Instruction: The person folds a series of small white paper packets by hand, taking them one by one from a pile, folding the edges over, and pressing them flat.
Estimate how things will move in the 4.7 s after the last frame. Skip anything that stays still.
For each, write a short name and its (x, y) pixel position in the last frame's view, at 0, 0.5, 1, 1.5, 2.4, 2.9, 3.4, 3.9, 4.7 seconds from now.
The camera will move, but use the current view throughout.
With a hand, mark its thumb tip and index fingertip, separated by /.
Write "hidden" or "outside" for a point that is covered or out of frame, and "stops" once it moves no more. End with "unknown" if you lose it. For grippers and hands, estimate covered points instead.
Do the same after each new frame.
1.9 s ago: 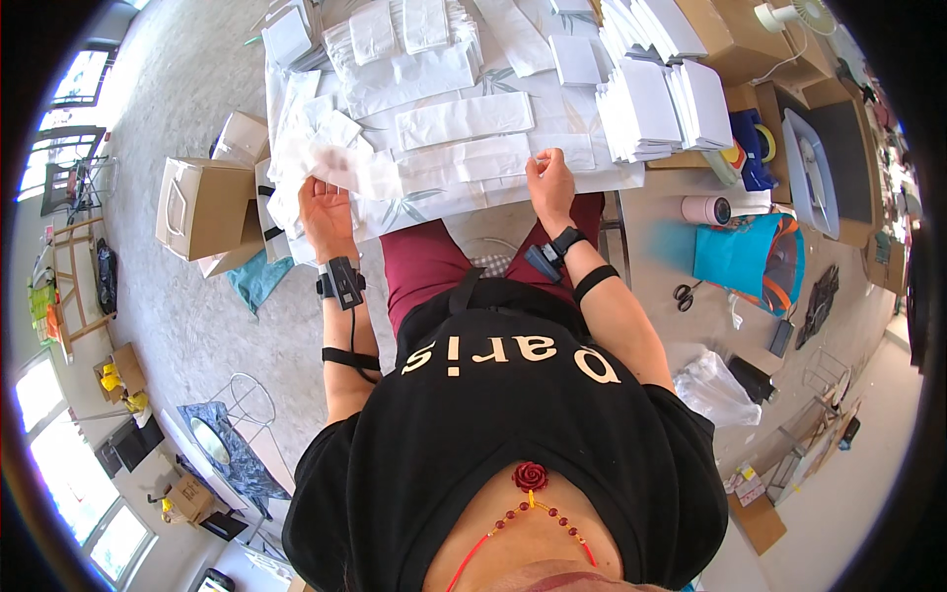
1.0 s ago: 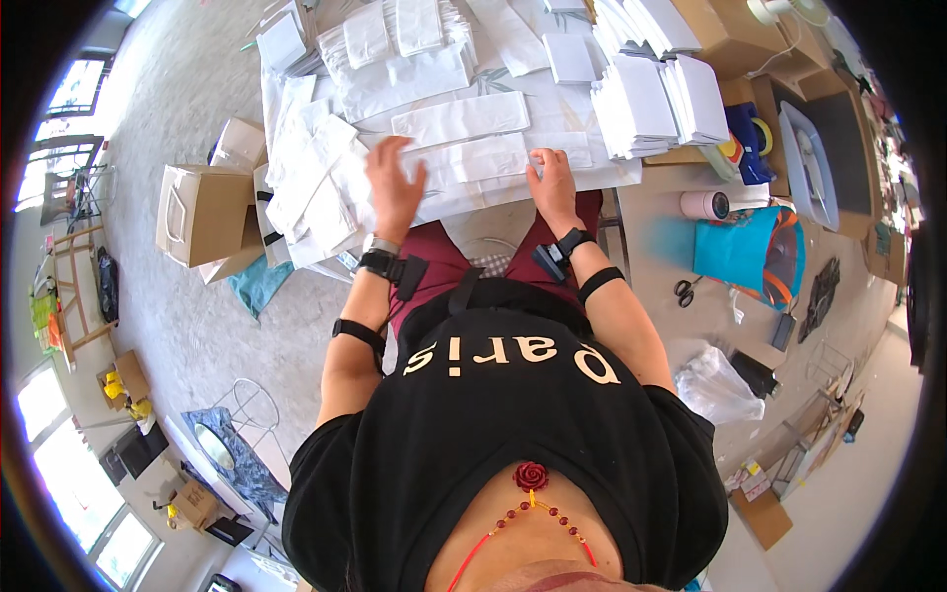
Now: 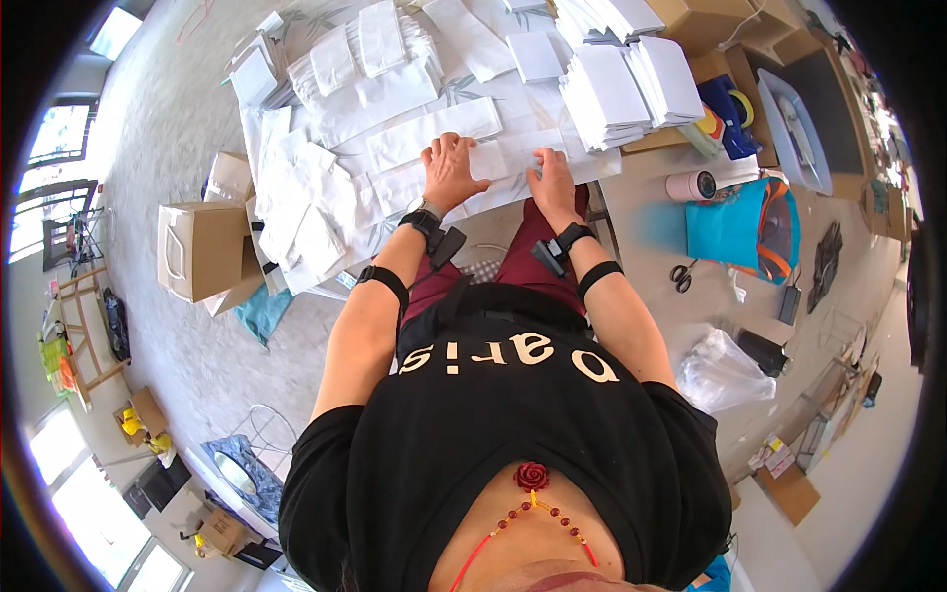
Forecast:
white paper strip: (527, 149) (524, 151) (521, 148) (497, 153) (473, 165) (475, 164) (471, 164) (460, 171) hidden
white paper strip: (414, 178) (407, 185) (407, 185) (407, 185) (407, 185) (407, 185) (407, 185) (407, 185) (328, 216)
left hand: (486, 184)/(472, 143) (499, 169)/(496, 153) (502, 169)/(495, 146) (505, 167)/(496, 145) (445, 169)/(444, 174) (445, 172)/(445, 177) (446, 174)/(446, 179) (375, 183)/(356, 187) (376, 182)/(368, 179)
right hand: (529, 169)/(538, 153) (555, 159)/(570, 153) (554, 147)/(560, 145) (507, 150)/(517, 137) (512, 154)/(513, 144) (505, 156)/(502, 144) (502, 163)/(497, 146) (507, 175)/(500, 144) (419, 175)/(442, 143)

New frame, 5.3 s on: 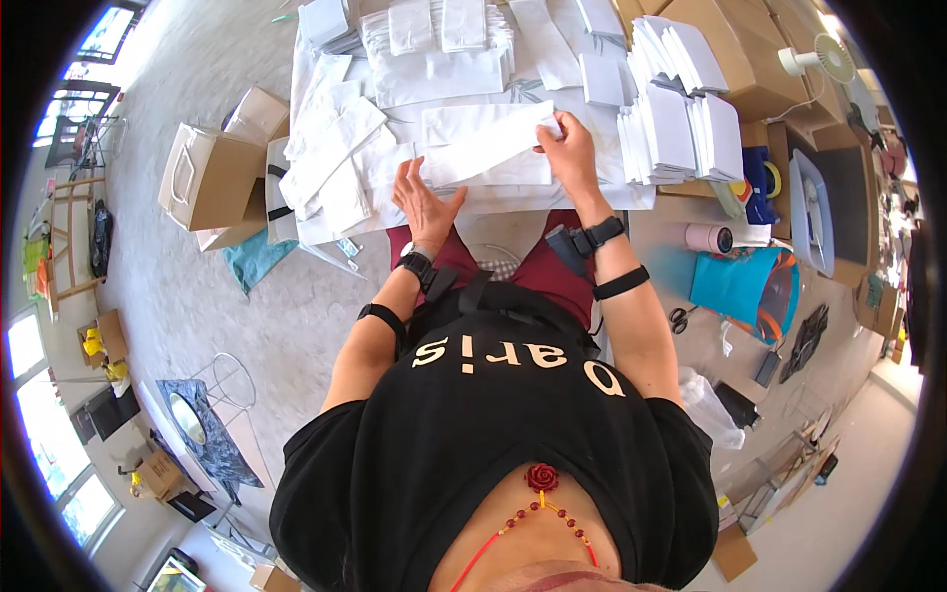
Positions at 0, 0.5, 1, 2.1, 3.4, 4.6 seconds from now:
white paper strip: (485, 148) (534, 155) (539, 162) (555, 162) (543, 156) (541, 162)
left hand: (461, 189)/(420, 159) (456, 186)/(448, 169) (458, 184)/(456, 171) (456, 172)/(449, 168) (516, 169)/(501, 161) (506, 189)/(499, 151)
right hand: (537, 127)/(541, 118) (592, 145)/(593, 138) (598, 165)/(601, 159) (488, 176)/(487, 156) (528, 168)/(528, 143) (542, 171)/(554, 152)

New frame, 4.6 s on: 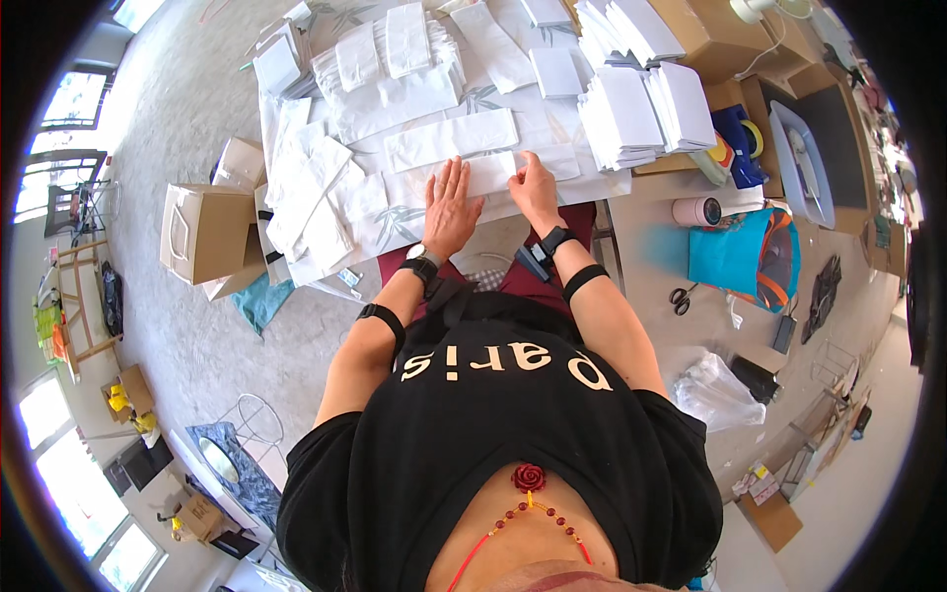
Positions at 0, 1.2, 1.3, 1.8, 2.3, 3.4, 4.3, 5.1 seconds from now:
white paper strip: (494, 172) (551, 164) (552, 164) (546, 168) hidden (477, 177) (551, 161) (551, 161)
white paper strip: (451, 138) (451, 138) (451, 138) (451, 138) (446, 141) (463, 129) (432, 139) (432, 159)
left hand: (479, 200)/(465, 164) (475, 207)/(463, 166) (473, 208)/(463, 166) (459, 153)/(463, 136) (490, 141)/(486, 137) (453, 121)/(454, 120) (414, 168)/(411, 161) (372, 177)/(376, 176)
right hand: (513, 176)/(522, 154) (468, 212)/(485, 165) (470, 212)/(487, 165) (477, 212)/(490, 166) unknown

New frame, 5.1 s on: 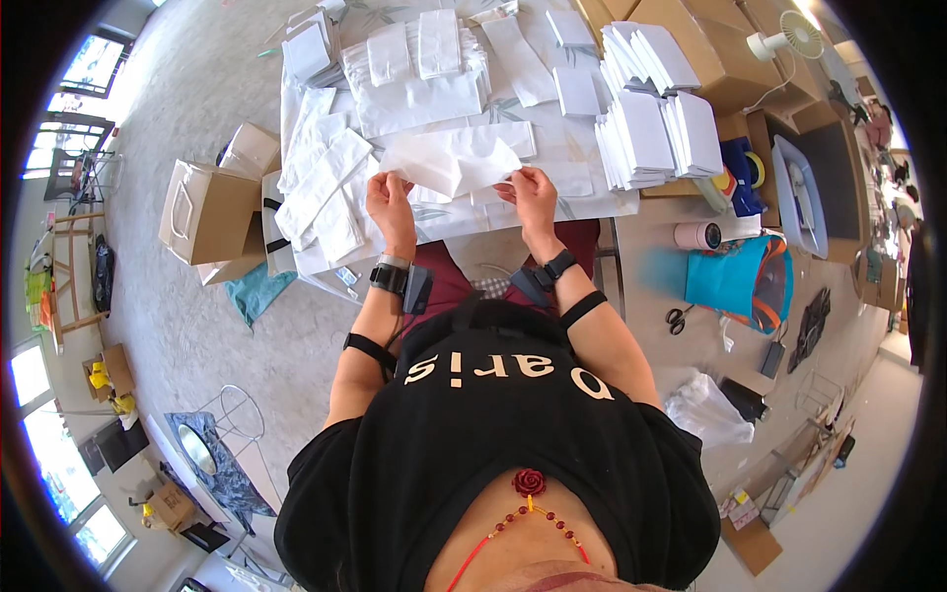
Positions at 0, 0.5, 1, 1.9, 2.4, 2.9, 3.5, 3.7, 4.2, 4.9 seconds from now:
white paper strip: (562, 181) (562, 181) (562, 181) (562, 181) (562, 181) (562, 181) (572, 170) (574, 171) (571, 156) (560, 170)
white paper strip: (451, 163) (470, 179) (474, 177) (474, 182) (476, 179) (481, 177) (488, 173) stops
left hand: (391, 174)/(395, 173) (426, 188)/(401, 182) (429, 201)/(410, 186) (418, 205)/(401, 196) (414, 206)/(398, 198) (416, 205)/(396, 198) (524, 187)/(525, 172) (528, 191)/(527, 172) (531, 195)/(531, 170) (476, 174)/(475, 180)
right hand: (514, 174)/(511, 170) (536, 185)/(535, 190) (535, 188)/(535, 196) (530, 189)/(536, 196) (528, 189)/(535, 195) (530, 189)/(538, 194) (583, 186)/(595, 185) (584, 186)/(591, 187) (557, 170)/(563, 168) (498, 195)/(503, 186)

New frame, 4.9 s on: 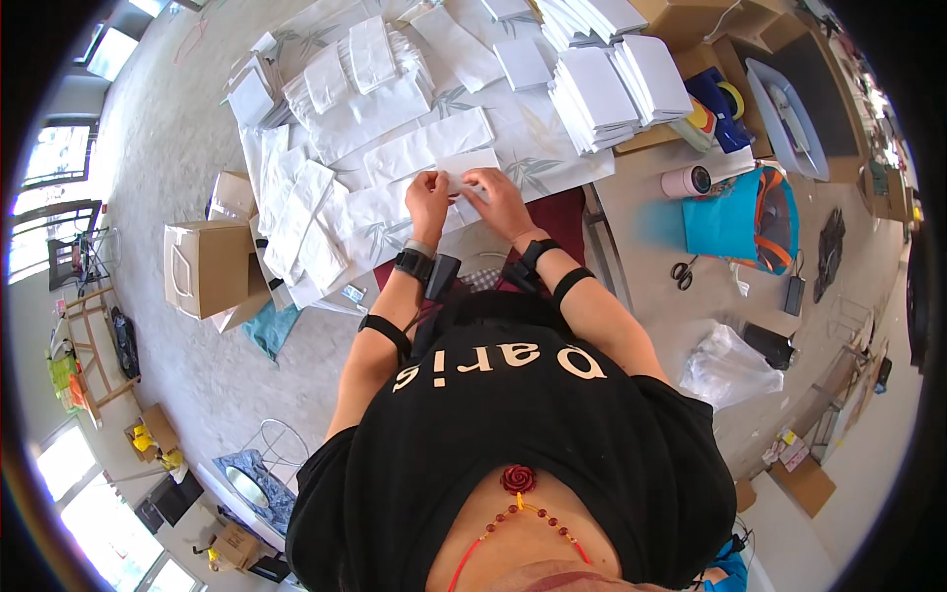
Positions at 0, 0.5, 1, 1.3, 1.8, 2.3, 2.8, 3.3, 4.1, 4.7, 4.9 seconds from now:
white paper strip: (385, 203) (385, 203) (385, 203) (385, 203) (385, 203) (385, 203) (348, 218) (269, 242) (401, 173) (456, 175) (459, 175)
left hand: (443, 172)/(445, 177) (440, 176)/(432, 182) (441, 181)/(435, 186) (441, 181)/(435, 185) (444, 183)/(437, 187) (399, 196)/(380, 189) (362, 217)/(345, 220) (376, 182)/(368, 184) (424, 207)/(398, 190) (427, 206)/(420, 196) (427, 207)/(419, 196)
right hand: (465, 188)/(468, 178) (504, 163)/(502, 152) (496, 165)/(492, 155) (497, 166)/(493, 156) (500, 178)/(491, 155) (501, 182)/(491, 154) (457, 191)/(447, 169) (401, 179)/(420, 168) (506, 117)/(507, 115) (546, 143)/(553, 138) (551, 147)/(559, 141)

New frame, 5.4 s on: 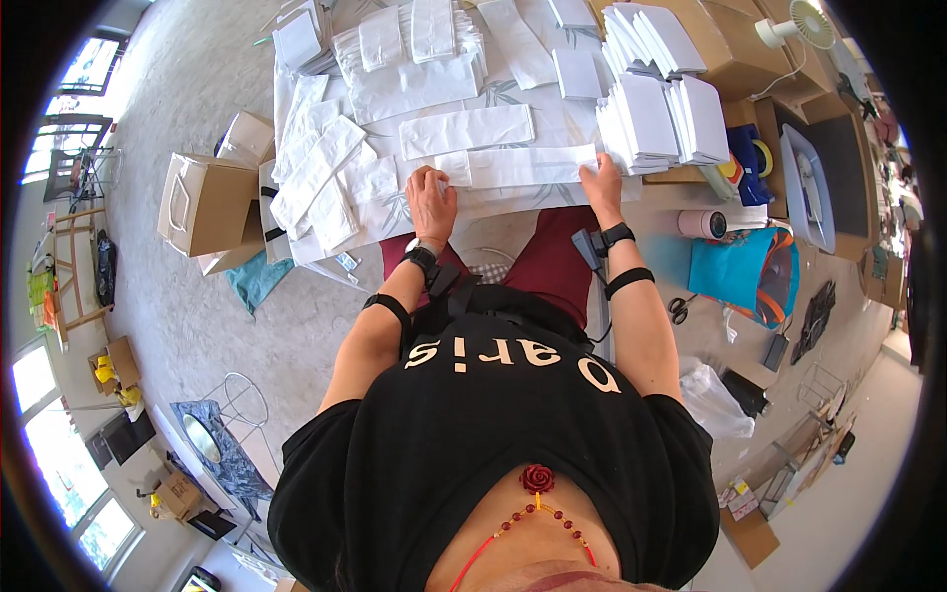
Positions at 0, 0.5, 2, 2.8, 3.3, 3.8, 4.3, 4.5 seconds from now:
white paper strip: (516, 166) (511, 167) (532, 160) (518, 162) (503, 170) (504, 179) (506, 178) (497, 189)
left hand: (448, 190)/(443, 178) (448, 190)/(443, 179) (457, 172)/(454, 164) (499, 177)/(484, 166) (447, 164)/(443, 156) (492, 199)/(481, 158) unknown
right hand: (583, 165)/(593, 156) (548, 161)/(547, 143) (472, 185)/(468, 157) (508, 169)/(505, 148) (520, 163)/(528, 148) (526, 167)/(533, 150) (534, 168)/(542, 147) (505, 181)/(510, 151)

